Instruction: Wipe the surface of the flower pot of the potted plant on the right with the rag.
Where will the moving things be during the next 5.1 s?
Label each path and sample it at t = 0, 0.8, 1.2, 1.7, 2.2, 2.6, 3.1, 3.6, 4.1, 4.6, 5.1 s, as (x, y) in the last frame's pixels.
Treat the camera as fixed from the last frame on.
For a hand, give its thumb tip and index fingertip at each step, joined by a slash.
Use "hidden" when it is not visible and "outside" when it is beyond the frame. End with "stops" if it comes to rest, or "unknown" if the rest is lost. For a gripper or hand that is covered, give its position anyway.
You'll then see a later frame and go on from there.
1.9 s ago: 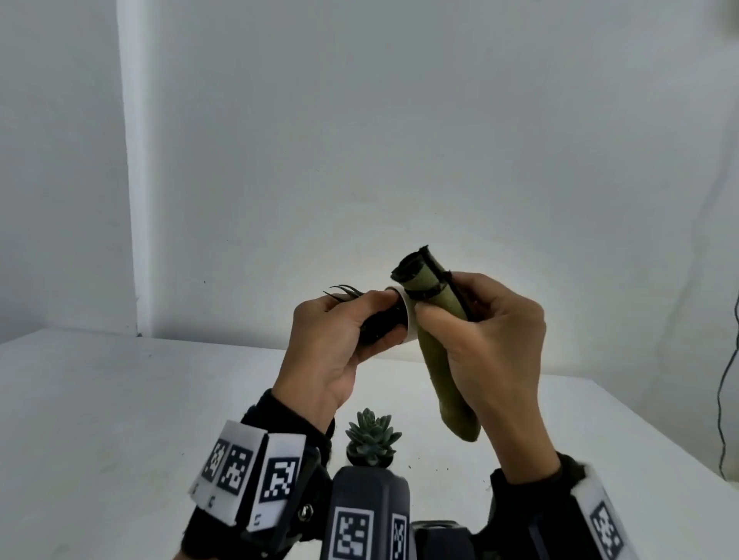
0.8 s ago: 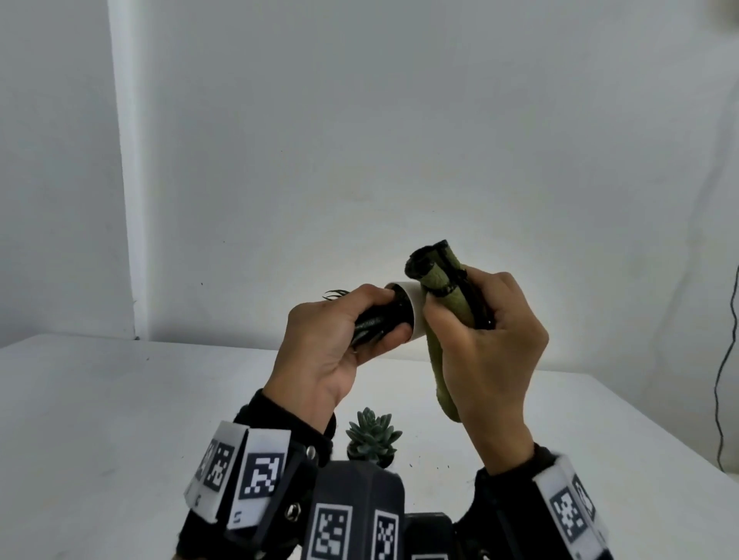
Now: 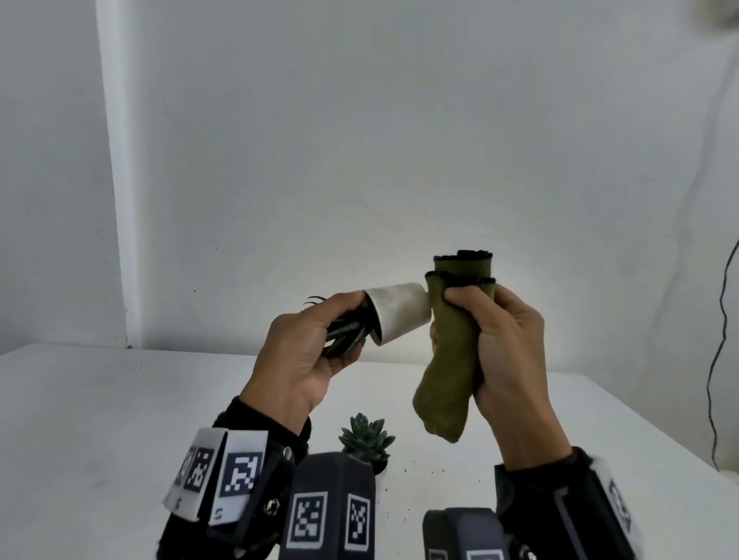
spiky succulent in white pot: (372, 318) (388, 309) (381, 314) (378, 306) (384, 308) (373, 310) (378, 289) (377, 281) (382, 295) (398, 306) (395, 300)
olive green rag with black trim: (455, 343) (461, 343) (453, 347) (449, 347) (455, 348) (446, 351) (453, 344) (451, 343) (438, 341) (446, 346) (446, 341)
left hand: (363, 295)/(355, 306) (388, 333)/(365, 282) (387, 328)/(353, 280) (373, 300)/(349, 247) (378, 357)/(374, 297) (381, 324)/(364, 291) (384, 300)/(322, 251) (401, 293)/(356, 259) (423, 327)/(377, 261) (417, 349)/(390, 288) (417, 341)/(384, 289)
right hand: (447, 294)/(444, 294) (454, 295)/(448, 296) (445, 298)/(440, 300) (441, 297)/(438, 297) (445, 300)/(442, 301) (435, 302)/(433, 305) (447, 293)/(442, 294) (443, 293)/(436, 291) (421, 296)/(422, 285) (432, 299)/(431, 300) (430, 295)/(431, 299)

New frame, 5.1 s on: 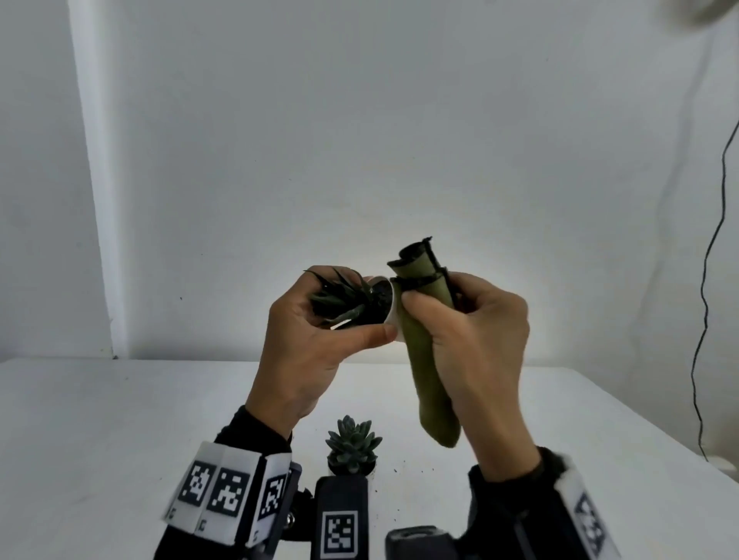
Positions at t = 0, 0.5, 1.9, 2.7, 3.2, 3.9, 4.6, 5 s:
spiky succulent in white pot: (374, 303) (370, 302) (361, 304) (373, 308) (354, 299) (354, 296) (326, 286) (336, 286)
olive green rag with black trim: (425, 342) (432, 346) (406, 335) (435, 333) (412, 325) (405, 336) (428, 324) (397, 315)
left hand: (397, 342)/(363, 291) (390, 338)/(359, 293) (375, 351)/(353, 288) (381, 359)/(360, 298) (370, 347)/(345, 290) (378, 331)/(349, 289) (355, 287)/(321, 271) (366, 297)/(341, 280)
right hand: (408, 296)/(409, 299) (421, 297)/(423, 306) (397, 283)/(397, 301) (429, 297)/(434, 307) (399, 281)/(408, 262) (394, 290)/(401, 275) (426, 274)/(435, 267) (397, 293)/(408, 276)

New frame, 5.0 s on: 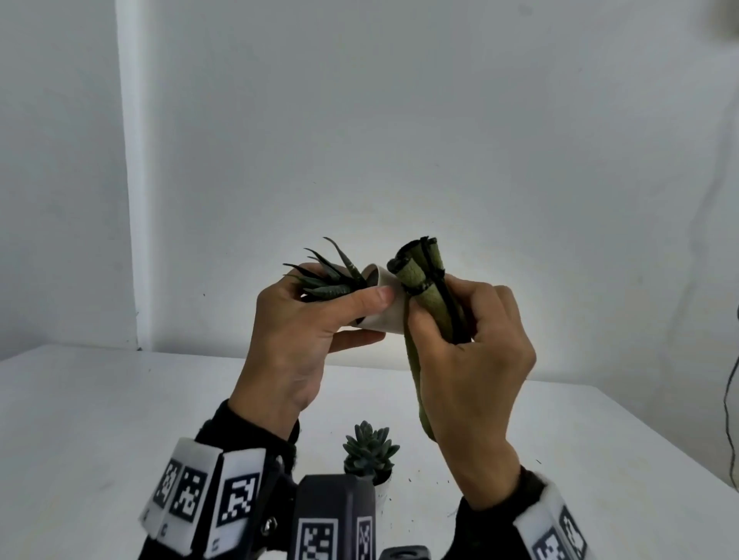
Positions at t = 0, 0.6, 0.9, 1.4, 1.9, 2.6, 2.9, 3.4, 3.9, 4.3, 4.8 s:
spiky succulent in white pot: (365, 291) (342, 275) (363, 276) (374, 278) (403, 307) (405, 307) (408, 312) (409, 315) (403, 327) (407, 310) (399, 310)
olive green rag with black trim: (423, 323) (472, 331) (449, 331) (453, 333) (448, 336) (465, 339) (447, 339) (481, 338) (451, 344) (453, 343) (460, 340)
left hand: (396, 303)/(369, 285) (352, 269)/(348, 264) (372, 292)/(367, 276) (389, 316)/(361, 261) (412, 350)/(394, 292) (417, 350)/(396, 300) (440, 351)/(406, 302) (417, 356)/(399, 310) (414, 365)/(399, 318) (421, 326)/(397, 305) (415, 328)/(394, 305)
right hand: (424, 301)/(436, 285) (478, 276)/(471, 286) (453, 274)/(451, 274) (454, 279)/(457, 274) (444, 292)/(448, 274) (462, 287)/(468, 274) (446, 290)/(447, 277) (471, 287)/(478, 274) (430, 298)/(432, 284) (443, 293)/(446, 277) (446, 287)/(453, 279)

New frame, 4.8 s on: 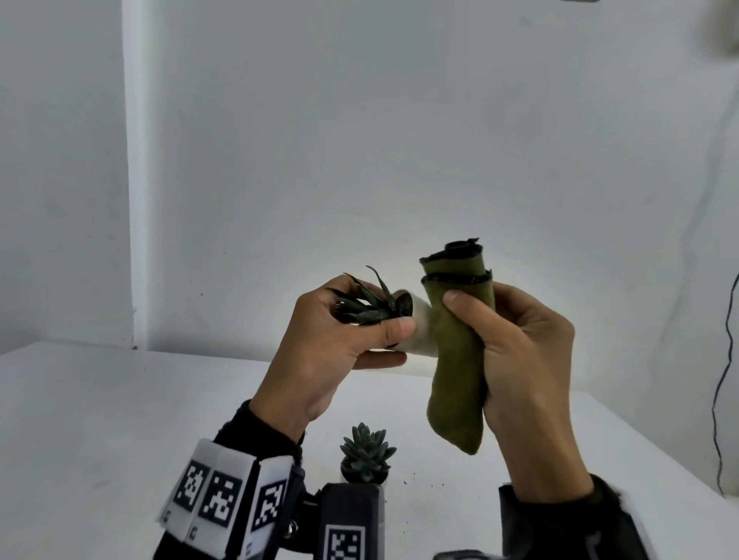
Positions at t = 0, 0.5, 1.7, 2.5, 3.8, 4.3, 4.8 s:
spiky succulent in white pot: (400, 314) (376, 304) (363, 321) (382, 293) (372, 297) (363, 291) (375, 313)
olive green rag with black trim: (458, 345) (445, 343) (425, 319) (443, 344) (456, 346) (451, 347) (435, 321)
left hand: (415, 332)/(395, 309) (385, 306)/(374, 297) (386, 293)/(362, 297) (405, 302)/(383, 285) (385, 291)/(371, 296) (376, 302)/(358, 283) (385, 293)/(368, 290)
right hand: (446, 293)/(453, 285) (433, 296)/(440, 283) (427, 332)/(419, 301) (442, 310)/(451, 294) (446, 297)/(454, 284) (438, 297)/(447, 289) (430, 319)/(434, 293)

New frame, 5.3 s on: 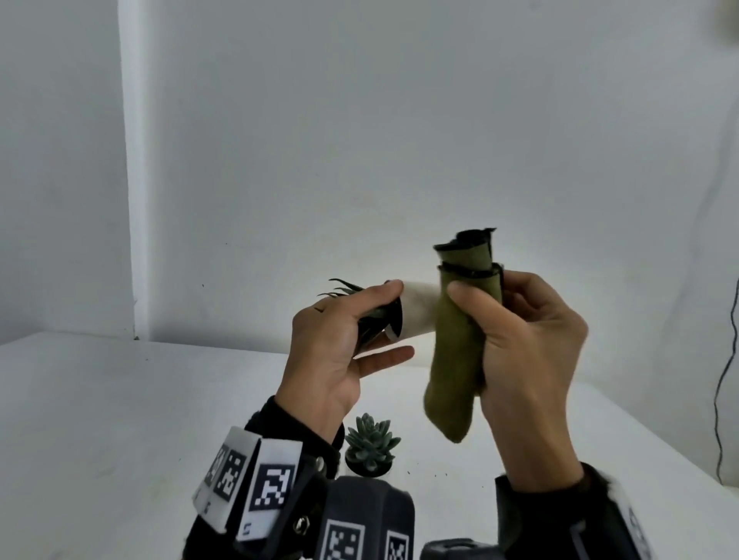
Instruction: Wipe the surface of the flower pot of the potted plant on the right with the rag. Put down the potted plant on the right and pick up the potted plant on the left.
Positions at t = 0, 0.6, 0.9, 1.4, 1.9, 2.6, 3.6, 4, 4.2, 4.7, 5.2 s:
spiky succulent in white pot: (393, 311) (388, 320) (379, 307) (377, 321) (404, 319) (392, 320) (434, 339) (376, 316) (389, 316) (438, 384) (453, 450)
olive green rag with black trim: (460, 333) (425, 338) (473, 335) (417, 330) (448, 306) (462, 329) (481, 354) (510, 349) (503, 352) (517, 330) (528, 330)
left hand: (404, 286)/(394, 288) (398, 291)/(385, 292) (392, 284)/(378, 288) (386, 296)/(375, 300) (409, 301)/(395, 310) (393, 306)/(380, 317) (420, 335)/(403, 329) (365, 304)/(352, 304) (374, 301)/(355, 296) (447, 367)/(427, 340) (461, 444)/(468, 399)
right hand: (449, 284)/(468, 279) (413, 309)/(417, 290) (465, 291)/(480, 278) (410, 316)/(411, 290) (443, 307)/(447, 283) (451, 288)/(462, 271) (466, 304)/(477, 289) (506, 307)/(507, 311) (499, 324)/(498, 330) (523, 311)/(538, 287) (563, 324)/(555, 302)

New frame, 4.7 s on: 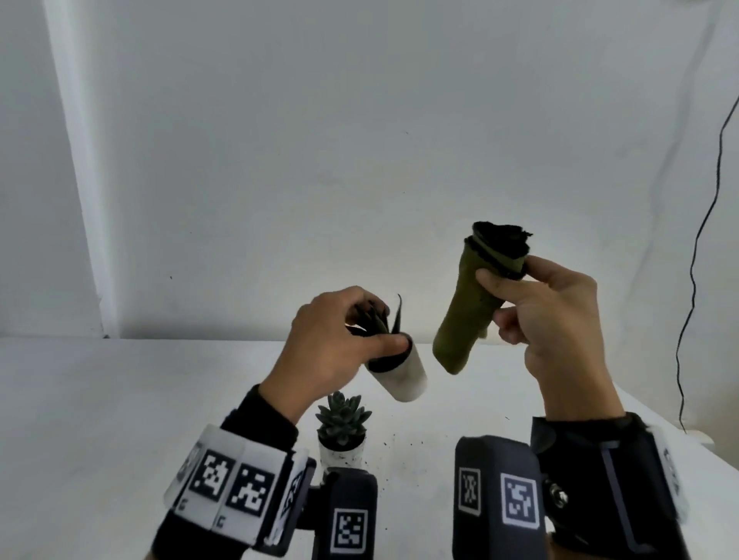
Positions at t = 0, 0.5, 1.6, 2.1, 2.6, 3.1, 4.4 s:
spiky succulent in white pot: (390, 352) (414, 416) (429, 443) stops
olive green rag with black trim: (476, 296) (487, 296) (469, 289) (447, 308) (385, 312) (360, 368) (385, 328)
left hand: (409, 337)/(389, 312) (428, 411)/(434, 367) (335, 287)/(378, 221) (396, 338)/(402, 287) (369, 266)/(357, 255) (345, 229)/(348, 251) (344, 262)/(358, 214)
right hand: (480, 276)/(495, 252) (520, 286)/(510, 265) (525, 278)/(512, 256) (521, 235)/(501, 279) (405, 341)/(395, 316) (400, 329)/(411, 302) (375, 369)/(367, 315)

